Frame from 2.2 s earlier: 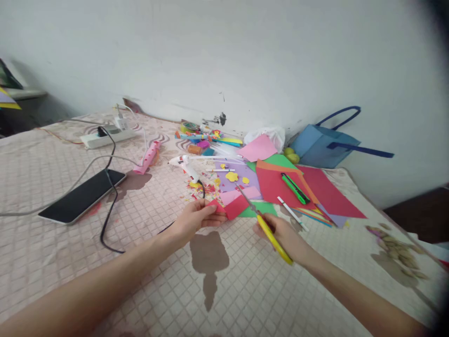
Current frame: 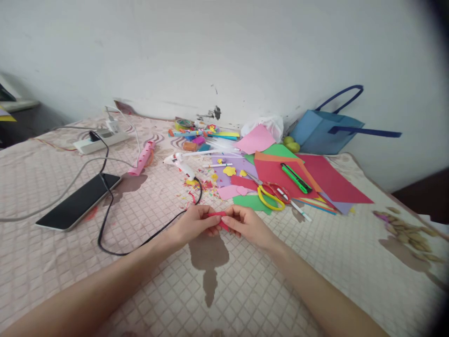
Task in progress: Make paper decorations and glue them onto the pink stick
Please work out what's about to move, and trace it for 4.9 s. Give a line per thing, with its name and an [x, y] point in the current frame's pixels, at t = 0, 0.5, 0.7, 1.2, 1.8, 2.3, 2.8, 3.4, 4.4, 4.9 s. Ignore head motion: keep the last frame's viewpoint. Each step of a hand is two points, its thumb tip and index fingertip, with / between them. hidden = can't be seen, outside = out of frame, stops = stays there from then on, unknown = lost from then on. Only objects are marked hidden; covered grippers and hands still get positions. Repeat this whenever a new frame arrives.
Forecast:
small red paper square: [220, 220] [222, 215] [222, 216] [223, 216] [222, 212] [222, 211] [220, 213] [220, 215] [222, 227] [224, 226]
left hand: [226, 218]/[218, 223] [222, 210]/[217, 215] [223, 213]/[217, 215] [213, 220]/[221, 215] [224, 220]/[221, 215] [223, 215]/[217, 215] [224, 217]/[216, 208] [226, 218]/[220, 214] [228, 228]/[226, 221] [226, 220]/[221, 223]
right hand: [223, 217]/[226, 223] [226, 216]/[231, 222] [226, 215]/[231, 223] [233, 213]/[229, 212] [231, 216]/[230, 213] [228, 215]/[231, 220] [226, 215]/[227, 216] [226, 216]/[228, 222] [224, 224]/[227, 227] [226, 219]/[229, 226]

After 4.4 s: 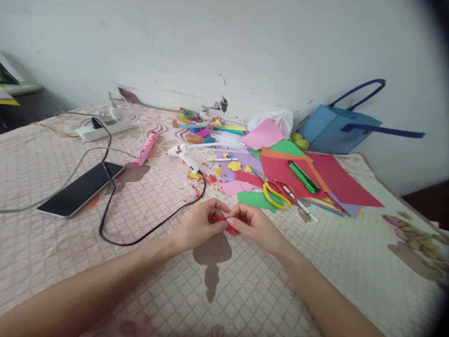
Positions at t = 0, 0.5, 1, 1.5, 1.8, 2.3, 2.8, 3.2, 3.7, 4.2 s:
small red paper square: [227, 223] [228, 222] [227, 219] [227, 219] [227, 219] [229, 210] [232, 209] [231, 208] [229, 211] [224, 217]
left hand: [232, 224]/[230, 216] [231, 215]/[225, 218] [228, 213]/[226, 220] [228, 207]/[224, 218] [229, 212]/[224, 221] [234, 220]/[227, 228] [235, 232]/[228, 228] [237, 222]/[229, 231] [235, 222]/[229, 223] [224, 201]/[218, 214]
right hand: [229, 219]/[231, 223] [231, 215]/[233, 222] [232, 213]/[235, 219] [231, 213]/[236, 221] [232, 212]/[236, 221] [234, 208]/[238, 217] [238, 205]/[241, 215] [237, 207]/[241, 216] [235, 209]/[239, 219] [229, 212]/[235, 221]

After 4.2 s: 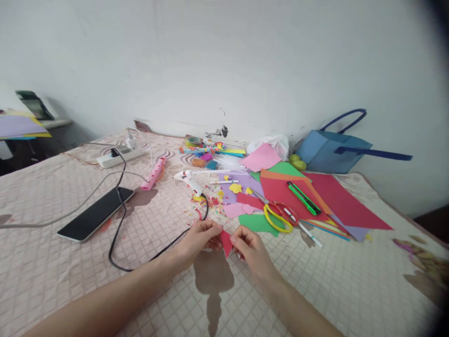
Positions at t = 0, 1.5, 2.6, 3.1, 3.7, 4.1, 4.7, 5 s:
left hand: [225, 226]/[220, 238] [231, 241]/[227, 248] [225, 225]/[222, 238] [232, 240]/[225, 247] [229, 233]/[222, 241] [231, 239]/[223, 247] [231, 234]/[226, 245] [229, 242]/[226, 240]
right hand: [230, 237]/[237, 246] [234, 232]/[235, 245] [229, 239]/[235, 248] [230, 238]/[234, 246] [231, 238]/[234, 247] [231, 236]/[232, 246] [230, 244]/[237, 253] [238, 235]/[239, 237]

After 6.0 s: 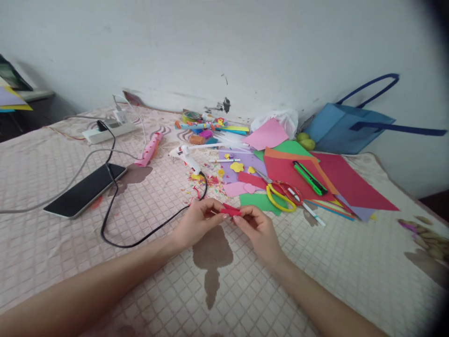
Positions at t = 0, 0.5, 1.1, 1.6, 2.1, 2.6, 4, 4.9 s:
small red paper square: [230, 212] [228, 213] [229, 214] [227, 213] [227, 213] [226, 214] [230, 231] [232, 226]
left hand: [229, 217]/[228, 216] [230, 216]/[222, 211] [232, 218]/[226, 210] [231, 217]/[226, 209] [231, 217]/[225, 210] [229, 217]/[224, 209] [231, 230]/[224, 235] [236, 226]/[228, 235]
right hand: [237, 217]/[239, 218] [234, 217]/[239, 215] [233, 217]/[236, 213] [234, 216]/[237, 213] [234, 216]/[237, 214] [232, 217]/[234, 223] [232, 229]/[235, 234] [236, 221]/[241, 230]

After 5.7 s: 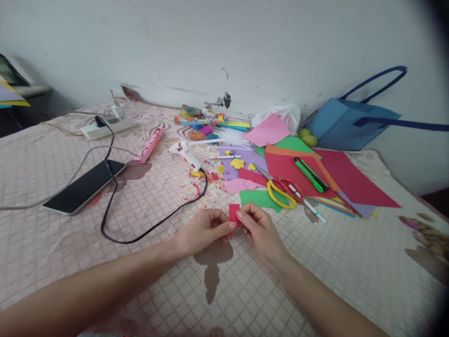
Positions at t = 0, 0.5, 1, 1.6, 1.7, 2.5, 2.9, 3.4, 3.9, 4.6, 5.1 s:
small red paper square: [234, 214] [234, 216] [232, 220] [230, 225] [230, 225] [231, 219] [227, 219] [231, 214] [231, 208] [231, 211] [228, 211]
left hand: [238, 225]/[232, 233] [238, 225]/[227, 234] [235, 221]/[226, 229] [231, 215]/[222, 223] [231, 214]/[223, 223] [236, 220]/[229, 221] [230, 219]/[232, 219] [218, 220]/[231, 215] [227, 214]/[227, 210] [231, 214]/[222, 215] [232, 215]/[224, 205]
right hand: [238, 211]/[242, 222] [237, 212]/[242, 222] [235, 214]/[241, 224] [233, 221]/[239, 229] [233, 221]/[239, 229] [234, 222]/[242, 232] [234, 216]/[237, 226] [242, 212]/[237, 212] [239, 217]/[236, 210] [237, 212]/[241, 218] [235, 214]/[240, 206]

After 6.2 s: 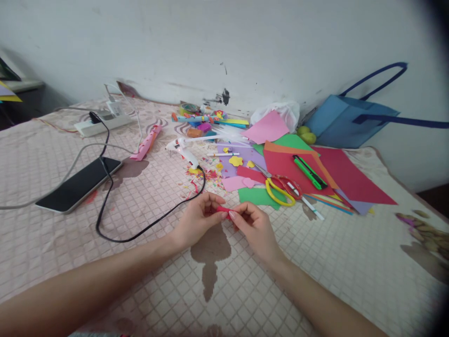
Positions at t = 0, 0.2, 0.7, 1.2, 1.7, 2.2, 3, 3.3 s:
small red paper square: [225, 211] [225, 211] [226, 214] [225, 220] [227, 221] [229, 228] [230, 218] [229, 219]
left hand: [229, 215]/[224, 204] [230, 215]/[225, 206] [230, 214]/[225, 207] [231, 223]/[228, 210] [232, 217]/[226, 224] [232, 219]/[225, 229] [236, 222]/[229, 229] [235, 223]/[230, 230]
right hand: [231, 212]/[234, 218] [231, 213]/[234, 219] [234, 209]/[233, 218] [231, 220]/[234, 224] [233, 219]/[237, 226] [233, 225]/[238, 232] [234, 217]/[240, 226] [234, 216]/[238, 226]

